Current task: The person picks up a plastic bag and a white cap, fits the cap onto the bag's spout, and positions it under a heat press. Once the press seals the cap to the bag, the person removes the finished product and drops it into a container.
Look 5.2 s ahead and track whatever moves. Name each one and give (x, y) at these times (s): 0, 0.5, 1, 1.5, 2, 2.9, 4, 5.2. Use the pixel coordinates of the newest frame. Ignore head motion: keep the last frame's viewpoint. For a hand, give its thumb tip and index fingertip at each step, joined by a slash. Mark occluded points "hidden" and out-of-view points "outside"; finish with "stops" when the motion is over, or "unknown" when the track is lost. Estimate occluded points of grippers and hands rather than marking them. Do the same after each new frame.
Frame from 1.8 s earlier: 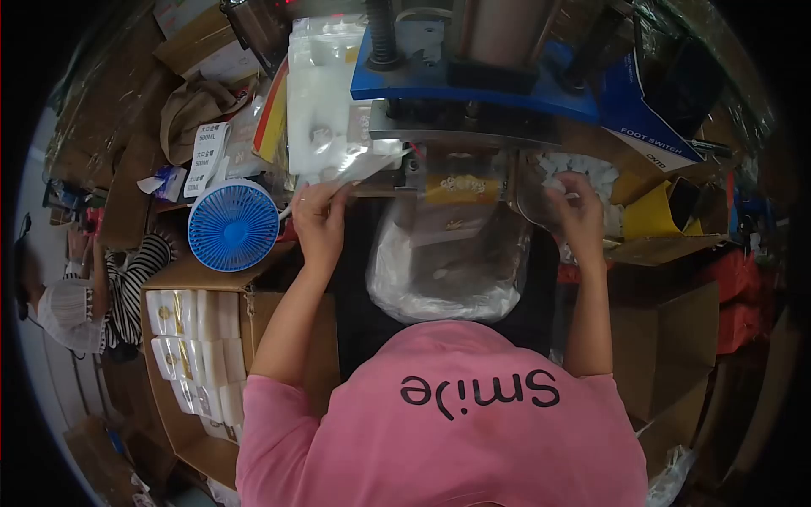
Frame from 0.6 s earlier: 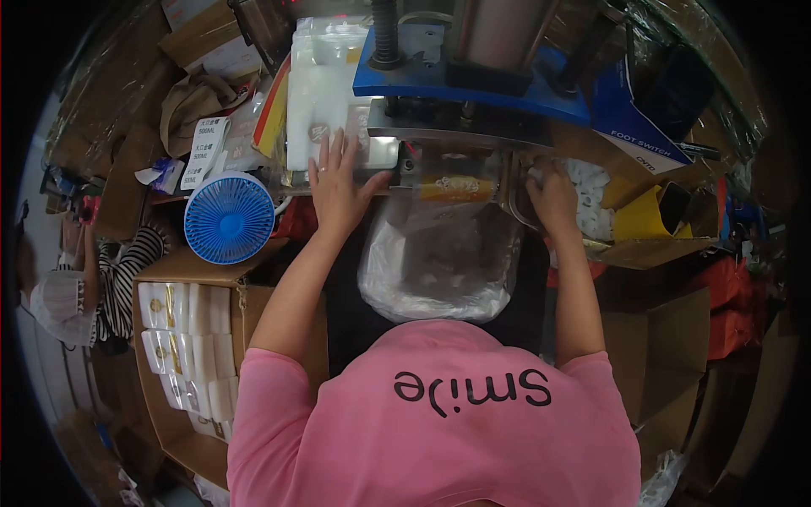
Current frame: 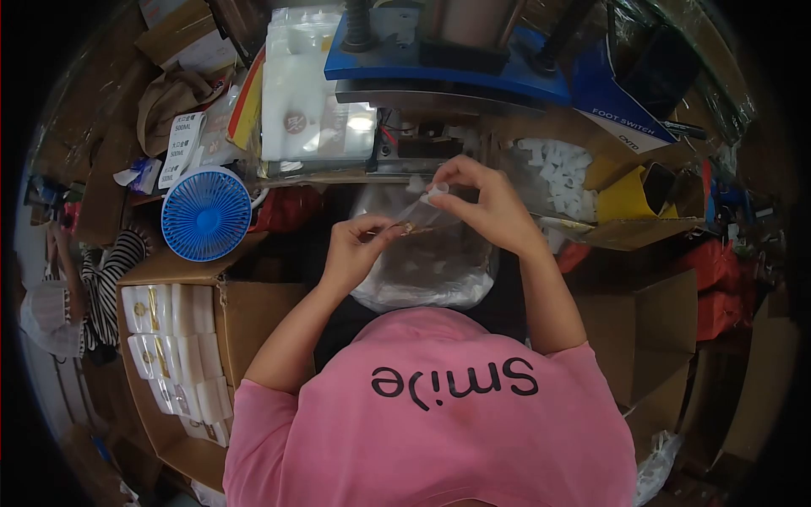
clear printed pouch: (416, 221) (438, 195) (434, 180) hidden hidden hidden hidden hidden
clear printed pouch: (317, 124) (317, 124) (322, 151) (426, 216) (437, 200) (430, 205) hidden hidden
clear printed pouch: hidden hidden hidden (319, 123) (319, 123) (407, 189) (434, 179) hidden
clear printed pouch: hidden hidden hidden hidden hidden (315, 122) (315, 122) (436, 197)
white spout cap: (436, 191) (434, 134) hidden hidden hidden hidden hidden hidden
white spout cap: hidden hidden (537, 166) (454, 192) (434, 132) (432, 140) hidden hidden
left hand: (399, 231)/(398, 226) (418, 165)/(422, 174) (327, 178)/(319, 161) (402, 228)/(400, 225) (419, 176)/(420, 185) (383, 209)/(381, 210) (367, 142)/(341, 117) (415, 164)/(417, 174)
right hand: (438, 199)/(440, 178) (562, 175)/(571, 170) (535, 175)/(539, 159) (451, 198)/(448, 180) (518, 175)/(519, 161) (500, 165)/(488, 163) (528, 184)/(531, 175) (528, 173)/(533, 160)

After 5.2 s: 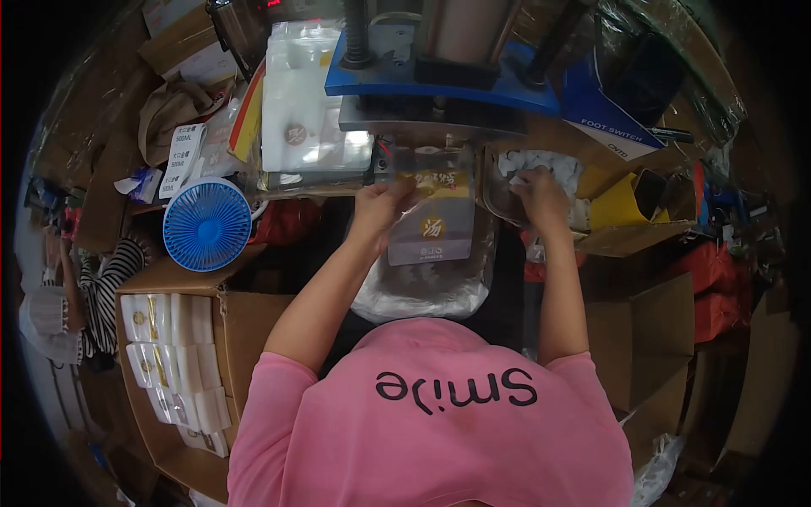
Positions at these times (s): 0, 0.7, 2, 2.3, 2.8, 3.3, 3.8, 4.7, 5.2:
clear printed pouch: (317, 136) (380, 193) (423, 193) hidden hidden hidden hidden hidden hidden
clear printed pouch: hidden (315, 134) (314, 163) (398, 207) (428, 210) (430, 197) (430, 197) hidden hidden
clear printed pouch: hidden hidden hidden (315, 135) (315, 135) (314, 135) (405, 213) (427, 209) (427, 209)
clear printed pouch: hidden hidden hidden hidden hidden hidden (315, 136) (315, 136) (374, 194)
white spout cap: hidden hidden (506, 166) (447, 188) (428, 148) (427, 163) (426, 181) hidden hidden
white spout cap: hidden hidden hidden hidden hidden (535, 174) (454, 200) hidden hidden
left hand: (411, 177)/(413, 187) (359, 216)/(358, 210) (322, 192)/(323, 183) (387, 226)/(383, 223) (413, 190)/(413, 196) (346, 173)/(329, 148) (383, 234)/(385, 227) (371, 160)/(356, 141) (364, 220)/(364, 218)
right hand: (521, 184)/(526, 171) (473, 183)/(477, 165) (500, 169)/(508, 157) (455, 191)/(459, 172) (513, 167)/(521, 153) (527, 179)/(532, 171) (460, 201)/(454, 175) (502, 187)/(503, 181) (458, 192)/(456, 175)

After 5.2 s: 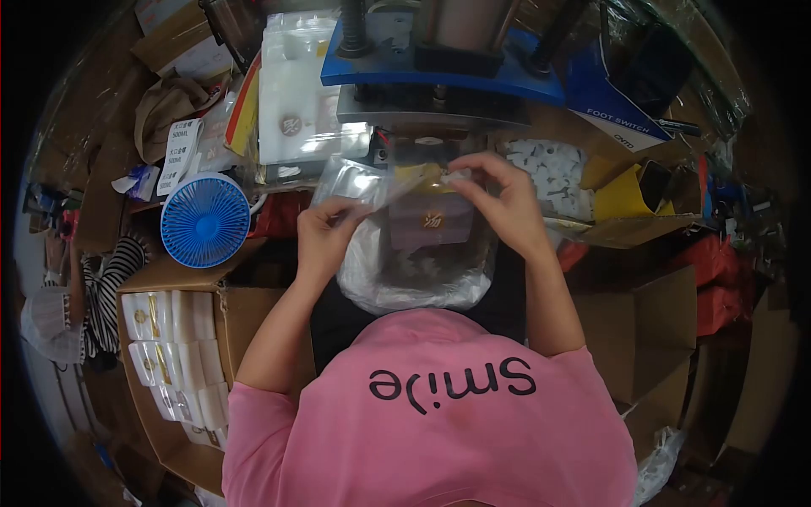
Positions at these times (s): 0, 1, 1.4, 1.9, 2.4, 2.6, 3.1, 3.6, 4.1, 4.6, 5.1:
clear printed pouch: (374, 185) (430, 191) (430, 191) hidden hidden hidden hidden hidden hidden hidden hidden
clear printed pouch: (313, 127) (320, 127) (349, 167) (430, 235) (434, 204) (426, 190) (426, 190) hidden hidden hidden hidden
clear printed pouch: hidden hidden (313, 127) (313, 127) (313, 127) (313, 127) (359, 187) (426, 211) (433, 197) (433, 197) hidden
clear printed pouch: hidden hidden hidden hidden hidden hidden (312, 124) (312, 124) (312, 124) (360, 190) (429, 201)
white spout cap: hidden hidden (523, 170) (443, 199) hidden hidden hidden hidden hidden hidden hidden
white spout cap: hidden hidden hidden hidden hidden hidden (471, 170) (430, 149) hidden hidden hidden
white spout cap: hidden hidden hidden hidden hidden hidden hidden hidden (511, 189) (457, 177) (430, 141)
left hand: (364, 212)/(364, 210) (361, 153)/(346, 131) (335, 194)/(335, 183) (411, 231)/(414, 227) (415, 165)/(417, 177) (375, 153)/(361, 137) (359, 205)/(357, 202) (416, 198)/(415, 204) (362, 142)/(346, 121) (362, 214)/(362, 206) (411, 182)/(413, 189)
right hand: (460, 183)/(458, 166) (516, 181)/(522, 164) (521, 177)/(528, 162) (442, 211)/(447, 190) (505, 177)/(505, 156) (505, 166)/(504, 147) (476, 174)/(477, 159) (477, 175)/(481, 154) (509, 196)/(508, 181) (463, 184)/(468, 164) (490, 162)/(499, 143)

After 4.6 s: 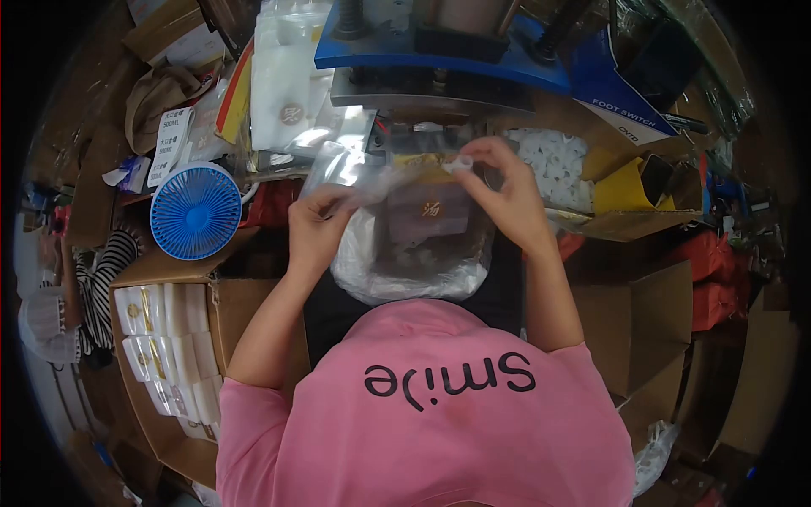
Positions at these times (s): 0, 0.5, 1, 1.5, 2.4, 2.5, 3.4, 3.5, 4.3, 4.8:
clear printed pouch: (355, 177) (425, 189) (428, 174) (428, 174) hidden hidden hidden hidden hidden hidden
clear printed pouch: (310, 117) (310, 117) (316, 127) (388, 191) (425, 173) (425, 173) hidden hidden hidden hidden
clear printed pouch: hidden hidden hidden (311, 117) (311, 117) (310, 125) (419, 227) (416, 206) (427, 179) hidden
clear printed pouch: hidden hidden hidden hidden hidden hidden (306, 111) (306, 111) (315, 143) (413, 230)
white spout cap: (457, 165) (428, 127) (429, 130) (429, 134) hidden hidden hidden hidden hidden hidden
white spout cap: hidden hidden hidden hidden hidden (503, 167) (439, 175) (427, 142) hidden hidden
white spout cap: hidden hidden hidden hidden hidden hidden hidden hidden (512, 158) (433, 188)
left hand: (356, 202)/(356, 195) (407, 169)/(409, 177) (349, 149)/(325, 120) (377, 213)/(375, 208) (361, 139)/(342, 114) (339, 168)/(325, 139) (403, 214)/(407, 215) (404, 190)/(408, 193) (318, 176)/(314, 157) (401, 222)/(403, 216)
right hand: (462, 173)/(467, 152) (490, 150)/(499, 131) (505, 162)/(503, 146) (451, 181)/(450, 158) (499, 185)/(506, 160) (503, 180)/(507, 159) (442, 178)/(435, 165) (465, 157)/(465, 139) (514, 159)/(513, 147) (438, 194)/(431, 173)

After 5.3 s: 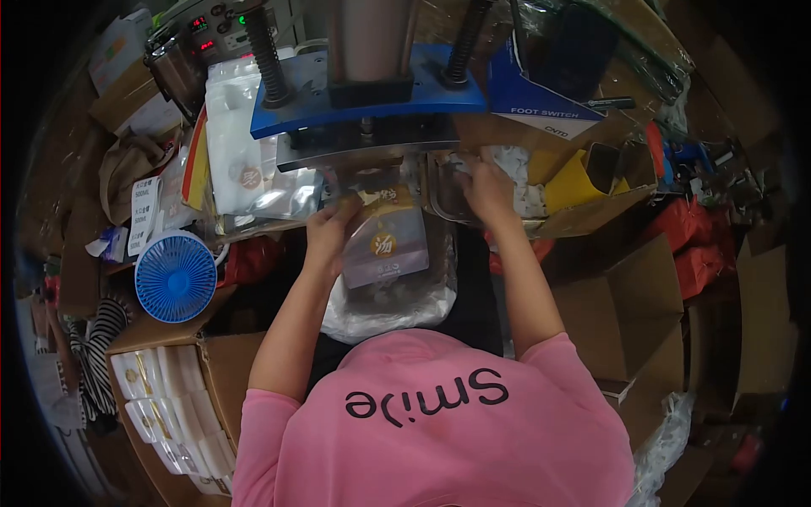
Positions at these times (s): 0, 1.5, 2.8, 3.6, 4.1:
clear printed pouch: (270, 184) (377, 239) hidden hidden hidden
clear printed pouch: hidden (259, 174) (373, 256) (373, 221) (373, 221)
clear printed pouch: hidden hidden (255, 173) (255, 173) (292, 234)
white spout cap: hidden hidden (382, 229) (373, 193) (368, 172)
white spout cap: hidden hidden hidden (448, 201) (411, 189)
left hand: (356, 196)/(363, 205) (366, 217)/(367, 225) (361, 266)/(361, 261) (305, 185)/(283, 165) (304, 245)/(307, 242)
right hand: (461, 171)/(462, 157) (418, 184)/(424, 166) (387, 236)/(373, 215) (448, 207)/(450, 192) (419, 189)/(423, 171)

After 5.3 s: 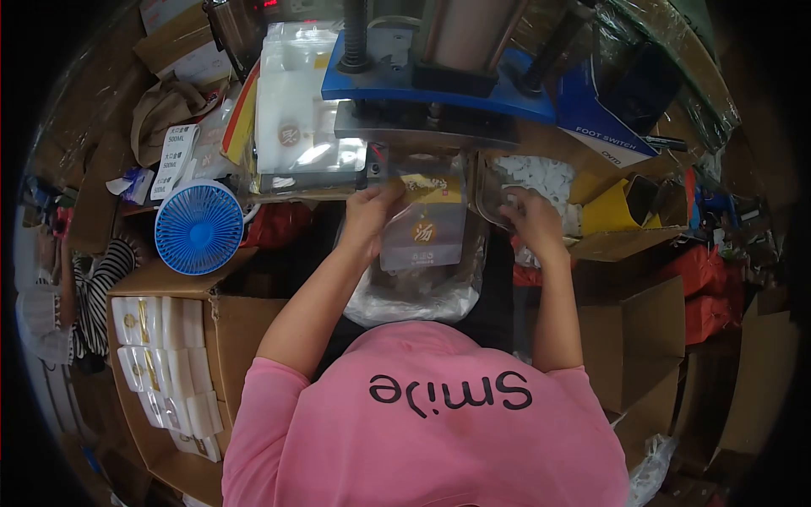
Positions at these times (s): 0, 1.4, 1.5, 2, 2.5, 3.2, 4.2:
clear printed pouch: (310, 137) (416, 228) (430, 238) (424, 211) (425, 197) hidden hidden
clear printed pouch: hidden (312, 136) (312, 136) (312, 136) (311, 146) (416, 246) (423, 208)
clear printed pouch: hidden hidden hidden hidden hidden (311, 134) (322, 175)
white spout cap: hidden (454, 214) (446, 216) (424, 149) hidden hidden hidden
white spout cap: hidden hidden hidden hidden (495, 182) (434, 199) hidden
left hand: (402, 182)/(406, 187) (396, 235)/(396, 231) (408, 240)/(411, 238) (405, 184)/(408, 191) (336, 184)/(327, 157) (400, 235)/(403, 232) (308, 198)/(306, 192)
right hand: (508, 209)/(513, 193) (456, 213)/(447, 196) (449, 220)/(438, 203) (486, 177)/(488, 163) (498, 182)/(497, 170) (438, 209)/(437, 189) (500, 187)/(508, 175)

